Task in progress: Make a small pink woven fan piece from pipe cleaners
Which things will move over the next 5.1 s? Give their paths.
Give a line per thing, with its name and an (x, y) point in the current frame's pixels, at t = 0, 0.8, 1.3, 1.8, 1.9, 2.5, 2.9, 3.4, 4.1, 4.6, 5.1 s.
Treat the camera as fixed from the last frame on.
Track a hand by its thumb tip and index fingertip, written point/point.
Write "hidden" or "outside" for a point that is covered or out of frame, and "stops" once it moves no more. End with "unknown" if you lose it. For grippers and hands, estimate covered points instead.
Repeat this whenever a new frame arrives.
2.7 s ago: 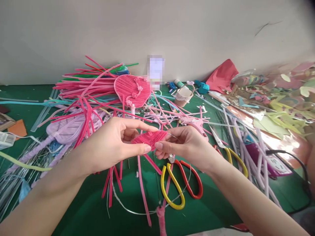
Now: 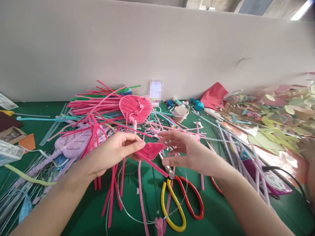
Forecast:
pink woven fan piece on wire frame with handle: (151, 151) (153, 150) (154, 151) (153, 150) (153, 150) (155, 149) (154, 149) (153, 150) (101, 132) (85, 131) (99, 145)
scissors with yellow and red handles: (174, 181) (174, 181) (174, 181) (174, 181) (174, 181) (174, 181) (174, 181) (174, 181) (173, 181) (189, 172) (171, 185)
left hand: (152, 147)/(148, 152) (149, 147)/(156, 144) (142, 142)/(146, 139) (139, 136)/(128, 137) (142, 137)/(131, 138) (140, 136)/(132, 144) (150, 145)/(144, 155) (152, 156)/(148, 162) (100, 138)/(99, 141) (87, 137)/(89, 139) (108, 150)/(106, 149)
right hand: (161, 163)/(157, 139) (156, 161)/(156, 158) (164, 155)/(161, 165) (161, 153)/(160, 161) (161, 153)/(160, 161) (163, 154)/(161, 161) (155, 161)/(155, 161) (157, 163)/(154, 163) (179, 197)/(180, 179) (192, 181)/(190, 165) (154, 202)/(159, 175)

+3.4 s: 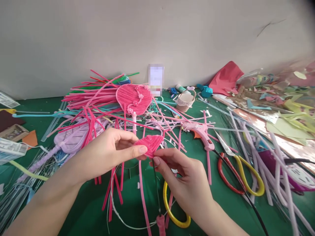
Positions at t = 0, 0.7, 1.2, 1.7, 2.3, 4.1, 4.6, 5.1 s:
pink woven fan piece on wire frame with handle: (150, 144) (93, 127) (77, 126) (89, 141) (90, 145) (81, 136) (79, 131) (59, 121)
scissors with yellow and red handles: (169, 189) (175, 176) (193, 166) (170, 184) (128, 173) (186, 175) (180, 189) (174, 202)
left hand: (148, 152)/(144, 158) (93, 133)/(91, 136) (79, 133)/(81, 135) (98, 147)/(99, 145) (98, 155)/(100, 148) (93, 143)/(81, 129) (88, 137)/(89, 139) (68, 126)/(63, 131)
right hand: (154, 159)/(152, 159) (182, 194)/(183, 175) (196, 178)/(195, 159) (150, 206)/(159, 172) (91, 214)/(127, 166) (173, 185)/(182, 176) unknown

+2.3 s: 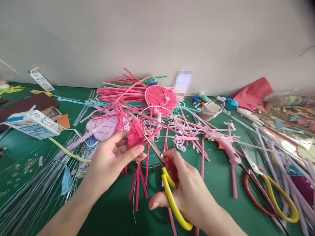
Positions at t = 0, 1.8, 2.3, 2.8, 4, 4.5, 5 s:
pink woven fan piece on wire frame with handle: (136, 134) (127, 125) (126, 120) (112, 108) (148, 139) (149, 142) (150, 142)
scissors with yellow and red handles: (165, 167) (221, 181) (210, 194) (200, 205) stops
pink hot glue gun: (225, 143) (225, 143) (225, 143) (225, 143) (209, 151) stops
left hand: (146, 144)/(142, 139) (136, 133)/(125, 119) (133, 127)/(131, 129) (117, 114)/(112, 118) (154, 151)/(143, 131) (155, 154)/(145, 133) (157, 153)/(147, 133)
right hand: (142, 196)/(162, 161) (207, 188)/(214, 182) unknown

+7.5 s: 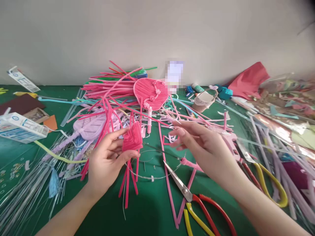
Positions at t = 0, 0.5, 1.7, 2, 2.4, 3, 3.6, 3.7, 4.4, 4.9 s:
pink woven fan piece on wire frame with handle: (132, 138) (131, 138) (125, 133) (124, 133) (126, 135) (129, 137) stops
left hand: (138, 148)/(128, 131) (136, 145)/(129, 142) (130, 140)/(121, 143) (129, 138)/(121, 140) (132, 141)/(122, 143) (134, 141)/(125, 145) (134, 140)/(128, 141) (130, 137)/(130, 142) (137, 144)/(134, 149) (138, 143)/(134, 148)
right hand: (177, 129)/(172, 124) (169, 128)/(162, 133) (151, 145)/(150, 138) (148, 153)/(148, 145) (150, 158)/(149, 150) (153, 158)/(151, 151) (156, 154)/(152, 150) stops

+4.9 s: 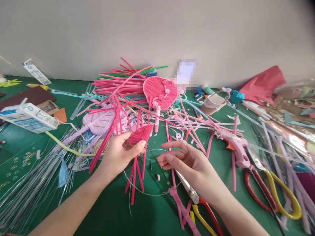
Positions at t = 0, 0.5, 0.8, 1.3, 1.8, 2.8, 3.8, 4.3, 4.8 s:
pink hot glue gun: (236, 144) (236, 144) (236, 144) (236, 144) (236, 144) (236, 144) (236, 144) (232, 140) (280, 132)
left hand: (148, 140)/(143, 146) (148, 140)/(144, 146) (148, 140)/(144, 145) (148, 140)/(144, 145) (148, 141)/(144, 146) (148, 137)/(142, 129) stops
right hand: (166, 152)/(162, 148) (167, 153)/(163, 149) (167, 153)/(163, 149) (168, 153)/(163, 149) (168, 154)/(163, 149) (165, 150)/(162, 144) (231, 128)/(245, 149) (221, 140)/(237, 151) (241, 139)/(269, 151)

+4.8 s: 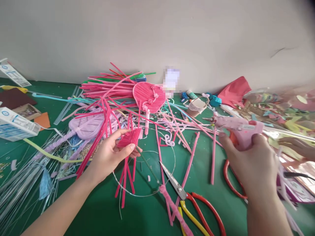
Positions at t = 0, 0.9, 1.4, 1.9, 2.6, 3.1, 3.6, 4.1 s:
pink hot glue gun: (242, 130) (174, 145) (173, 145) (174, 146) (175, 145) (176, 146) (177, 146) (208, 133)
right hand: (217, 138)/(237, 147) (177, 154)/(185, 167) (177, 153)/(190, 171) (177, 155)/(190, 171) (177, 153)/(191, 170) (180, 156)/(191, 173) (181, 157)/(193, 174) (202, 127)/(216, 139)

